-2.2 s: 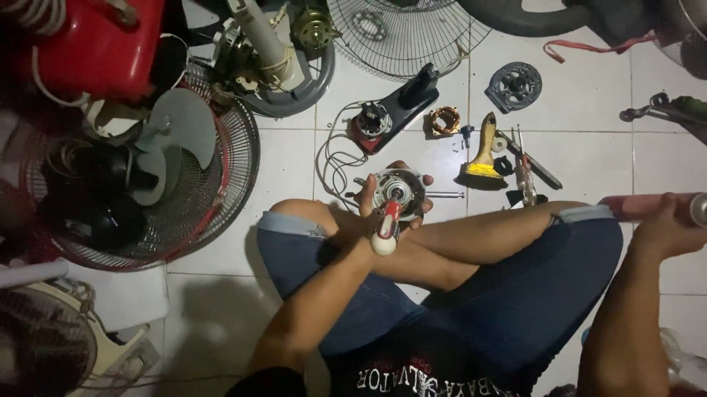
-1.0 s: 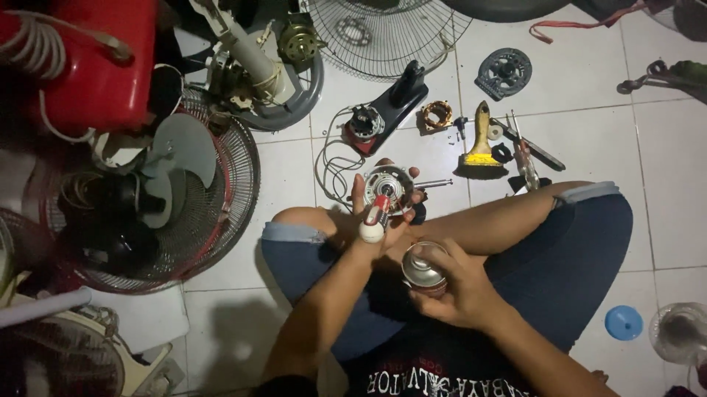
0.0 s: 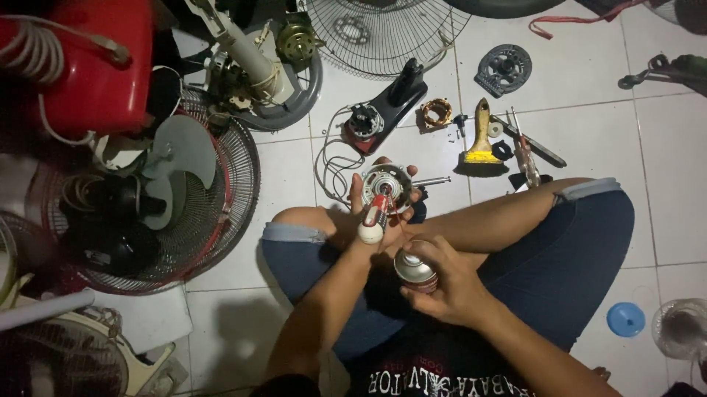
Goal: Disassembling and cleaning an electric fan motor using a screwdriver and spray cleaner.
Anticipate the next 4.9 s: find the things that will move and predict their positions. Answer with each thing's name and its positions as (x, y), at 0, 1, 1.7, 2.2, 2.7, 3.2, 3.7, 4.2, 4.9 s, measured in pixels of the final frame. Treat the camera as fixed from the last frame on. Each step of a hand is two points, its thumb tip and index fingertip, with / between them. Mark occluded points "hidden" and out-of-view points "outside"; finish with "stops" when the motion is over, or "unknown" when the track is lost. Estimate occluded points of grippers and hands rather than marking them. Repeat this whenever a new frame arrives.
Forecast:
right hand: (406, 291)/(406, 246) (410, 291)/(413, 244) (408, 292)/(411, 247) (409, 292)/(412, 247) (410, 295)/(410, 248) (409, 296)/(411, 249) (407, 294)/(409, 249) (406, 295)/(407, 249) (417, 301)/(419, 252)

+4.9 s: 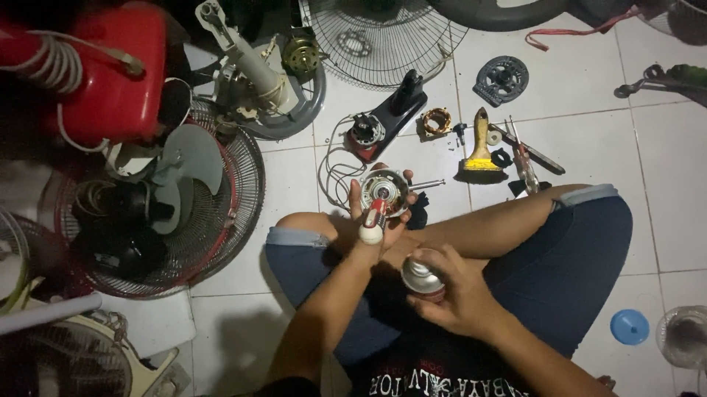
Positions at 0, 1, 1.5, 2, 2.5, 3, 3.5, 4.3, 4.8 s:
round metal motor end housing: (383, 192) (390, 196) (394, 193) (398, 189) (394, 187) (403, 197) stops
red spray can: (424, 277) (668, 191) (675, 191) (647, 189) stops
screwdriver with red and white handle: (373, 222) (386, 222) (396, 224) (410, 213) (412, 199) (437, 174) (439, 211) (444, 204) (431, 210)
left hand: (354, 181)/(381, 166) (368, 181)/(394, 169) (370, 180)/(396, 169) (376, 175)/(397, 165) (370, 171)/(396, 158) (375, 172)/(411, 172) (373, 168)/(404, 166) (371, 172)/(408, 169) (382, 173)/(411, 168)
right hand: (415, 302)/(417, 253) (692, 169)/(702, 174) (686, 173)/outside (430, 256)/(444, 193) (414, 210)/(415, 197) (420, 184)/(433, 150) (439, 227)/(441, 196) (435, 209)/(457, 188) (411, 224)/(419, 198)

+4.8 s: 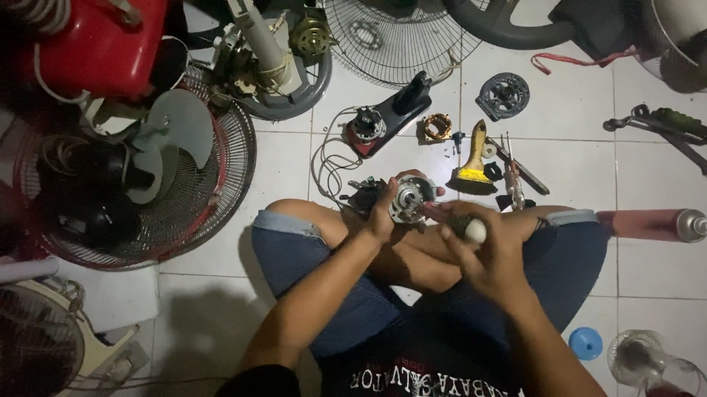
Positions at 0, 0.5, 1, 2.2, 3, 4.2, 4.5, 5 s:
screwdriver with red and white handle: (453, 221) (439, 246) (425, 235) (549, 214) hidden (444, 194) stops
black cleaning rag: hidden hidden hidden hidden hidden (418, 232) (419, 236) (435, 221)
left hand: (391, 174)/(421, 173) (387, 174)/(418, 174) (401, 179)/(428, 178) (389, 172)/(420, 171) (378, 170)/(416, 173) (382, 176)/(419, 173) (380, 178)/(417, 176) (382, 173)/(404, 166)
right hand: (429, 232)/(442, 206) (428, 265)/(436, 240) (416, 252)/(417, 221) (533, 221)/(564, 204) (432, 200)/(437, 186) (423, 211)/(414, 227) (422, 224)/(420, 233) (437, 244)/(446, 215)

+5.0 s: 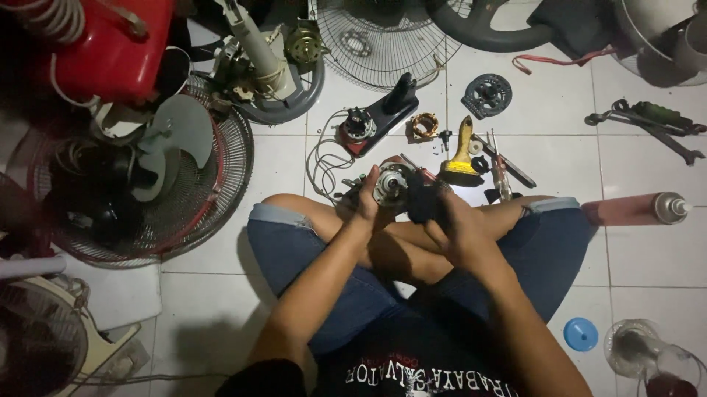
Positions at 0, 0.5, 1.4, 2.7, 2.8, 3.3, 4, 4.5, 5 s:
round metal motor end housing: (393, 185) (393, 177) (389, 177) (398, 184) (398, 184) (399, 183) (393, 178) (358, 171) (407, 170)
black cleaning rag: (423, 200) (389, 189) (385, 181) (393, 202) (400, 205) (394, 192) (468, 193) (418, 185) (421, 200)
left hand: (375, 164)/(396, 157) (375, 164)/(397, 158) (367, 155)/(395, 155) (380, 166)/(405, 171) (380, 161)/(407, 168) (382, 157)/(405, 157) (367, 153)/(399, 151) (321, 154)/(360, 136) (372, 149)/(410, 135)
right hand: (425, 221)/(433, 195) (403, 207)/(403, 200) (398, 196)/(401, 178) (405, 204)/(396, 195) (416, 205)/(404, 193) (407, 193)/(402, 186) (470, 197)/(464, 174) (420, 182)/(420, 176) (414, 180)/(411, 176)

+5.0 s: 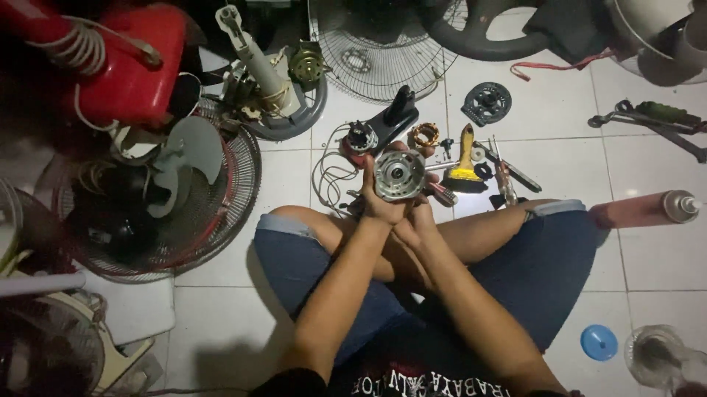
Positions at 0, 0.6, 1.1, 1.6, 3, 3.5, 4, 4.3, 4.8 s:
round metal motor end housing: (398, 174) (390, 167) (376, 164) (410, 184) (464, 174) (461, 178) (468, 175) (472, 173) (449, 174)
black cleaning rag: (415, 204) (418, 182) (396, 205) hidden (412, 215) (410, 218) (416, 202) (417, 207) (420, 197)
left hand: (364, 156)/(398, 141) (355, 153)/(381, 138) (344, 148)/(377, 138) (388, 155)/(423, 150) (406, 195)/(412, 197) (411, 196)/(409, 201) (406, 197)/(420, 179) (406, 192)/(410, 182) (414, 187)/(425, 170)
right hand: (408, 185)/(405, 181) (417, 176)/(413, 174) (404, 174)/(404, 170) (442, 198)/(442, 195) (478, 206)/(468, 211) (474, 209)/(466, 213) (479, 208)/(469, 214) (480, 208)/(470, 214) (467, 203)/(458, 207)

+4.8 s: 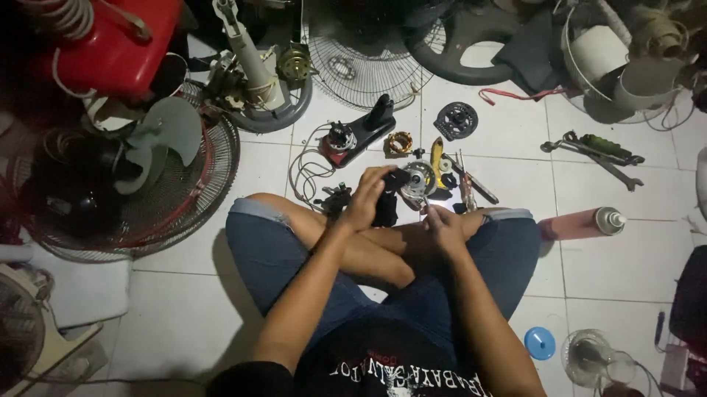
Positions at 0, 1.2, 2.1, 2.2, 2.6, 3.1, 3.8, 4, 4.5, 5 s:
round metal motor end housing: (416, 181) (381, 179) (377, 194) (378, 194) (382, 196) (377, 196) (391, 200) (386, 198) (386, 200) (379, 200)
black cleaning rag: (389, 194) (385, 201) (373, 208) (371, 207) (376, 209) (395, 219) (383, 209) (378, 211) (379, 210) (377, 218)
left hand: (384, 184)/(395, 169) (384, 204)/(387, 181) (359, 183)/(382, 169) (359, 181)/(381, 169) (365, 185)/(382, 172) (360, 179)/(382, 169) (378, 187)/(400, 176) (375, 184)/(396, 174) (377, 186)/(397, 177) (367, 182)/(386, 170)
right hand: (431, 209)/(423, 213) (402, 206)/(403, 213) (373, 207)/(375, 192) (374, 207)/(376, 196) (375, 205)/(376, 196) (410, 219)/(410, 207) (378, 202)/(378, 198) (381, 217)/(383, 207) (380, 207)/(387, 204) (384, 210)/(390, 207)

